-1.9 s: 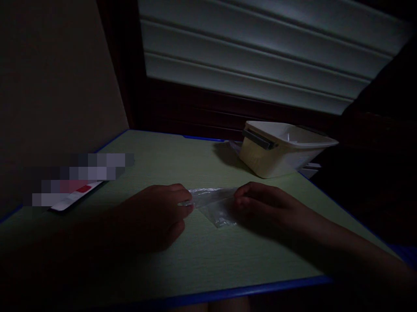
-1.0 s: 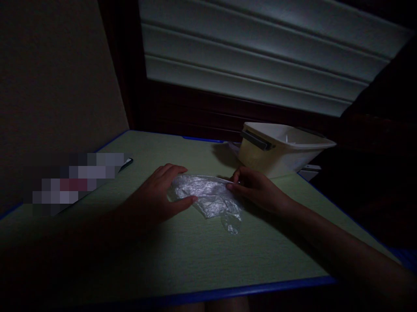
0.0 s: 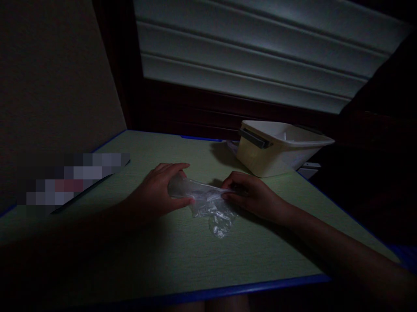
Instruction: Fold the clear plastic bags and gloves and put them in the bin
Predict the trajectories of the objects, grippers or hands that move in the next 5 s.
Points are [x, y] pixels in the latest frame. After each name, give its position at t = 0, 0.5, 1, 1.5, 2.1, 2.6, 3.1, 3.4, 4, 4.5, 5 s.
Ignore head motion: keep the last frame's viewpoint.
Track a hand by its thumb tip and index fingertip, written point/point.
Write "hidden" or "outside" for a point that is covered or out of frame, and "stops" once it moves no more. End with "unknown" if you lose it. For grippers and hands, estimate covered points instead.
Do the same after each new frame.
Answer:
folded clear plastic glove: [207, 199] [206, 199] [206, 207] [210, 209] [210, 207] [208, 201] [212, 192] [210, 197] [205, 193] [207, 204] [207, 200]
left hand: [191, 199]/[188, 169] [188, 198]/[187, 195] [189, 221]/[192, 223] [186, 224]/[195, 224] [192, 223]/[196, 225] [192, 241]/[201, 215] [208, 254]/[205, 216] [202, 258]/[205, 218] [208, 254]/[217, 226] [187, 207]/[199, 217] [195, 211]/[201, 211]
right hand: [223, 196]/[223, 195] [221, 202]/[219, 198] [232, 197]/[225, 203] [238, 199]/[235, 201] [238, 187]/[235, 173] [218, 238]/[213, 195] [206, 245]/[200, 195] [219, 226]/[216, 190] [218, 214]/[211, 214] [221, 213]/[210, 213] [226, 216]/[215, 214]

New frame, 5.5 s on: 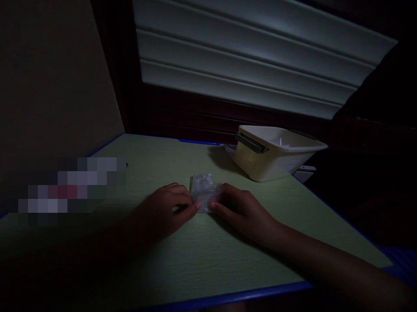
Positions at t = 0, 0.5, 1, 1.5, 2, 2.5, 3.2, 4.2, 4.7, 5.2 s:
folded clear plastic glove: [205, 193] [202, 196] [203, 195] [203, 193] [202, 195] [204, 202] [199, 204] [205, 197] stops
left hand: [197, 202]/[193, 215] [192, 206]/[189, 207] [200, 209]/[207, 210] [195, 208]/[204, 209] [194, 215]/[200, 200] [197, 198]/[190, 210] [195, 201]/[191, 205] [195, 198]/[196, 191] unknown
right hand: [210, 204]/[213, 205] [210, 210]/[210, 197] [209, 212]/[204, 208] [215, 223]/[205, 196] [214, 208]/[207, 213] [209, 200]/[207, 194] [206, 212]/[203, 214] [210, 195]/[215, 197] [207, 203]/[218, 198] [202, 215]/[206, 181]

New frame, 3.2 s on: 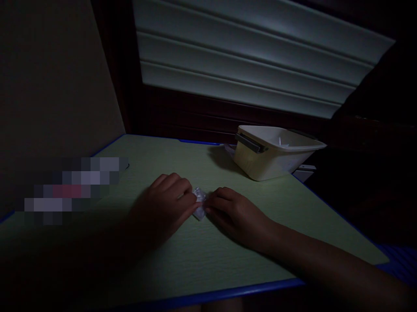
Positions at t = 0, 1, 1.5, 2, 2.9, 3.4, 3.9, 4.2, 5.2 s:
folded clear plastic glove: [199, 203] [205, 196] [206, 197] [204, 199] [245, 145] [276, 132] [268, 148] [269, 137] [269, 137]
left hand: [196, 200]/[191, 204] [196, 197]/[196, 190] unknown
right hand: [206, 211]/[203, 213] [211, 194]/[215, 196] [207, 202]/[218, 197] [202, 213]/[206, 180] [264, 140]/[259, 144] [276, 124]/[285, 122] [270, 146]/[265, 147] [286, 130]/[275, 128] [232, 185]/[226, 183]

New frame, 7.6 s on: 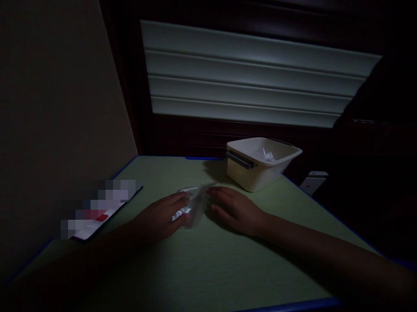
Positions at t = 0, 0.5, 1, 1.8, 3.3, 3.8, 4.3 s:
clear plastic glove: [194, 205] [198, 204] [199, 211] [200, 209] [203, 197] [203, 192] [210, 193]
left hand: [186, 215]/[190, 202] [187, 212]/[191, 202] [191, 213]/[191, 216] [195, 223]/[194, 214] [188, 198]/[183, 200] unknown
right hand: [213, 208]/[206, 196] [215, 214]/[210, 212] [213, 216]/[212, 217] [217, 199]/[216, 195] [218, 203]/[222, 181] [224, 191]/[225, 193] [235, 184]/[244, 187]

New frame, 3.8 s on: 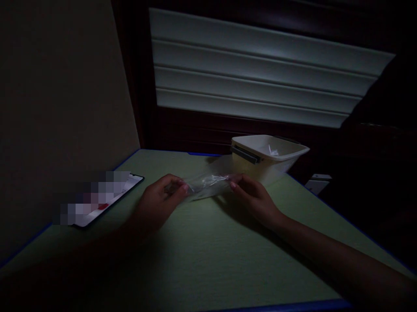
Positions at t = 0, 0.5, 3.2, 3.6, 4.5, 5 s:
clear plastic glove: [208, 181] [217, 179] [249, 218] [248, 213] [217, 230] [222, 231]
right hand: [230, 183]/[230, 186] [243, 174]/[250, 180] [300, 157]/[294, 147] [251, 164]/[243, 156] [232, 191]/[225, 188] [230, 190]/[224, 192]

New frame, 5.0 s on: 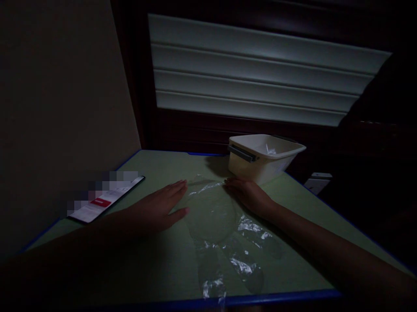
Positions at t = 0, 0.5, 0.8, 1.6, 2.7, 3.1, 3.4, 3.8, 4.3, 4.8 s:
clear plastic glove: [218, 227] [218, 227] [218, 227] [218, 222] [204, 221] [206, 220] [205, 220] [202, 221] [203, 216] [203, 213]
left hand: [186, 210]/[187, 191] [191, 220]/[190, 204] [193, 224]/[190, 209] [189, 223]/[192, 211] [184, 209]/[174, 195] [182, 209]/[173, 194] [182, 208]/[174, 194] [180, 212]/[174, 194] [180, 213]/[173, 194] [184, 212]/[175, 193]
right hand: [228, 188]/[221, 190] [229, 185]/[218, 182] [194, 191]/[184, 183] [207, 191]/[209, 177] [174, 195]/[174, 182] [200, 186]/[203, 174] [189, 192]/[192, 174] [181, 206]/[181, 188] [213, 196]/[216, 181] [220, 188]/[222, 174]

